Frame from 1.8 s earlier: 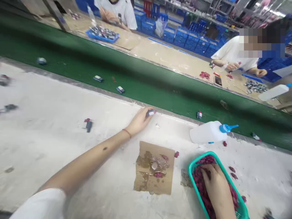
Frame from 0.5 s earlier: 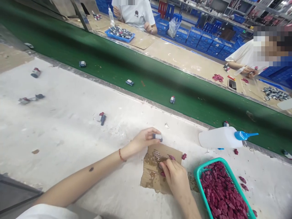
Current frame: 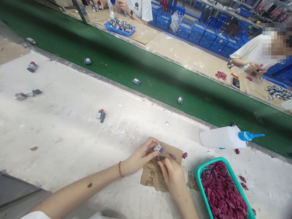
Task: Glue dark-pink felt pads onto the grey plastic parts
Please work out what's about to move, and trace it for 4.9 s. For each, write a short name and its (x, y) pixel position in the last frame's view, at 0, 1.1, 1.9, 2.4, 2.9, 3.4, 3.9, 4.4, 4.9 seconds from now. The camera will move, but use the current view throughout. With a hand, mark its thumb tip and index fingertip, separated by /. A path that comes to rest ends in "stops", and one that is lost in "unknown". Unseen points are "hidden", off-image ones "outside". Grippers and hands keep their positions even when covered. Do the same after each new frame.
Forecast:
grey plastic part: (158, 148) (158, 158) (159, 159) (157, 117) (196, 107) stops
grey plastic part: (136, 82) (136, 82) (136, 82) (136, 82) (136, 82) (181, 102) (164, 135) (158, 147) (154, 145)
dark-pink felt pad: hidden (165, 156) (165, 158) (168, 119) (173, 108) (178, 97) stops
dark-pink felt pad: hidden hidden hidden hidden hidden hidden hidden (186, 169) (163, 160)
left hand: (160, 151)/(158, 148) (161, 161)/(161, 161) (161, 161)/(161, 162) (158, 119)/(158, 118) (169, 103)/(172, 97) (175, 104)/(178, 102) (162, 136)/(163, 135) (162, 153)/(161, 150) (160, 153)/(159, 143)
right hand: (160, 161)/(160, 170) (168, 150)/(167, 162) (168, 155)/(162, 166) (215, 175)/(209, 175) (211, 175)/(205, 172) (213, 175)/(206, 174) (212, 173)/(207, 173) (187, 169)/(183, 165) (165, 162)/(162, 171)

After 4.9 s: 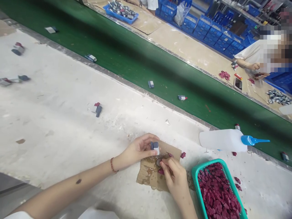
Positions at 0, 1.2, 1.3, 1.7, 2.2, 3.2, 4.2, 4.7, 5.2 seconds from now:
grey plastic part: (155, 147) (158, 158) (158, 160) (168, 152) (171, 97) (234, 127) stops
grey plastic part: (151, 84) (151, 84) (151, 84) (151, 84) (151, 84) (172, 133) (156, 157) (156, 158) (158, 161)
dark-pink felt pad: (162, 161) (166, 160) (165, 161) (180, 158) (205, 147) (243, 130) stops
dark-pink felt pad: hidden hidden hidden hidden hidden (178, 171) (170, 161) (166, 161) (167, 164)
left hand: (160, 153)/(158, 142) (161, 164)/(158, 159) (160, 164)/(158, 161) (162, 153)/(165, 152) (168, 96)/(170, 93) (169, 133)/(167, 128) (158, 162)/(155, 156) (159, 164)/(156, 159) (159, 166)/(159, 162)
right hand: (163, 162)/(160, 170) (168, 160)/(165, 163) (166, 161)/(163, 164) (172, 165)/(167, 161) (208, 176)/(204, 173) (170, 168)/(167, 168) (171, 161)/(169, 162) (166, 162)/(163, 162) (164, 165)/(160, 166)

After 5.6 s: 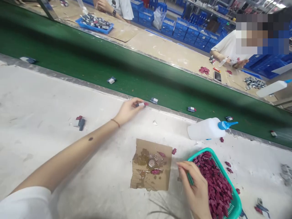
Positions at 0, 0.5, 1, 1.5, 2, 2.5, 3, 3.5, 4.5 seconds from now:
grey plastic part: (139, 105) (159, 102) stops
grey plastic part: (154, 100) (162, 104) (159, 113) (142, 150) (136, 151) (135, 149) (135, 152) (134, 156) (150, 158)
dark-pink felt pad: (146, 104) (153, 102) (162, 99) stops
dark-pink felt pad: hidden hidden hidden (199, 165) (154, 159) (144, 161) (149, 158) (142, 156) (158, 159)
left hand: (144, 106)/(144, 104) (161, 107)/(164, 103) (161, 110)/(163, 110) (148, 145)/(150, 147) (147, 154)/(147, 148) (146, 153)/(148, 148) (147, 158)/(149, 154) (147, 162)/(149, 158) (154, 162)/(157, 160)
right hand: (182, 169)/(177, 167) (200, 163)/(196, 162) (197, 163)/(195, 164) (201, 164)/(200, 163) (163, 159)/(160, 159) (157, 165)/(150, 164) (161, 160)/(159, 161) (156, 161)/(152, 160) (164, 164)/(159, 164)

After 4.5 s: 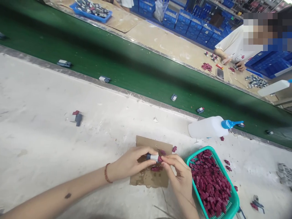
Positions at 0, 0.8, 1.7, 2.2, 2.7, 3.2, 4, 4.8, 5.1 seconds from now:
grey plastic part: (152, 158) (217, 116) stops
grey plastic part: (174, 97) (185, 103) (173, 114) (155, 130) (137, 149) (134, 147) (140, 155) (142, 155) (146, 153)
dark-pink felt pad: (160, 159) (183, 104) stops
dark-pink felt pad: hidden hidden (203, 163) (177, 161) (151, 160) (159, 153) (150, 156) (149, 157) (153, 156)
left hand: (155, 160)/(157, 158) (181, 107)/(186, 101) (192, 110)/(192, 112) (162, 130)/(157, 134) (148, 151)/(147, 147) (143, 148)/(148, 148) (149, 158)/(150, 154) (149, 158)/(148, 159) (153, 157)/(152, 159)
right hand: (164, 162)/(159, 162) (197, 163)/(190, 162) (202, 159)/(198, 166) (154, 158)/(151, 164) (156, 155)/(154, 162) (165, 148)/(164, 155) (156, 155)/(154, 155) (153, 158)/(152, 161) (156, 156)/(153, 155)

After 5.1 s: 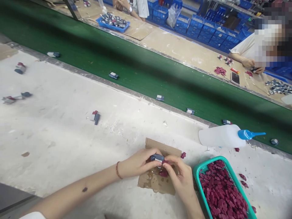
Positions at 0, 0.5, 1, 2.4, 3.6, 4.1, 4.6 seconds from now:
grey plastic part: (157, 158) (173, 94) (242, 124) stops
grey plastic part: (160, 97) (160, 97) hidden (155, 136) (151, 156) (152, 157) (159, 158)
dark-pink felt pad: (164, 162) (176, 92) (239, 122) stops
dark-pink felt pad: hidden hidden hidden (174, 163) (166, 158) (158, 158) (166, 159)
left hand: (162, 162)/(160, 164) (164, 94)/(164, 91) (195, 108)/(194, 109) (159, 141)/(155, 134) (160, 162)/(155, 155) (160, 162)/(157, 158) (160, 160)/(159, 156)
right hand: (165, 162)/(162, 161) (176, 158)/(174, 150) (175, 165)/(168, 159) (174, 162)/(169, 161) (172, 155)/(171, 162) (164, 155)/(162, 161) (189, 165)/(184, 168)

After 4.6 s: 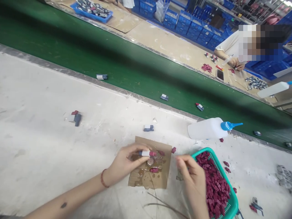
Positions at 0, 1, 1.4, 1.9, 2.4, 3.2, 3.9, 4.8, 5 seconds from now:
grey plastic part: (145, 153) (171, 101) stops
grey plastic part: (164, 97) (182, 105) (166, 126) (134, 152) (134, 155) (138, 158) (142, 106) (161, 102) (161, 102)
grey plastic part: (102, 77) (102, 77) (102, 77) (102, 77) (102, 77) (102, 77) (102, 77) (165, 116) (144, 133)
dark-pink felt pad: (152, 154) (175, 100) (175, 100) (175, 100) (175, 100) (175, 100) (175, 100) hidden hidden
dark-pink felt pad: hidden (205, 164) (183, 169) (146, 163) (148, 160) (144, 158) (148, 108) (165, 102) (165, 102)
dark-pink felt pad: hidden hidden hidden hidden hidden hidden hidden (193, 171) (166, 166)
left hand: (150, 156)/(149, 152) (180, 106)/(183, 106) (170, 130)/(167, 129) (142, 151)/(143, 145) (144, 157)/(143, 150) (147, 161)/(142, 156) (146, 107)/(144, 103) (169, 113)/(165, 114) (154, 130)/(151, 126)
right hand: (178, 157)/(174, 161) (200, 160)/(199, 160) (182, 163)/(178, 164) (152, 160)/(154, 169) (158, 153)/(156, 160) (150, 156)/(148, 161) (199, 165)/(192, 162) (194, 168)/(194, 174) (166, 163)/(168, 168)

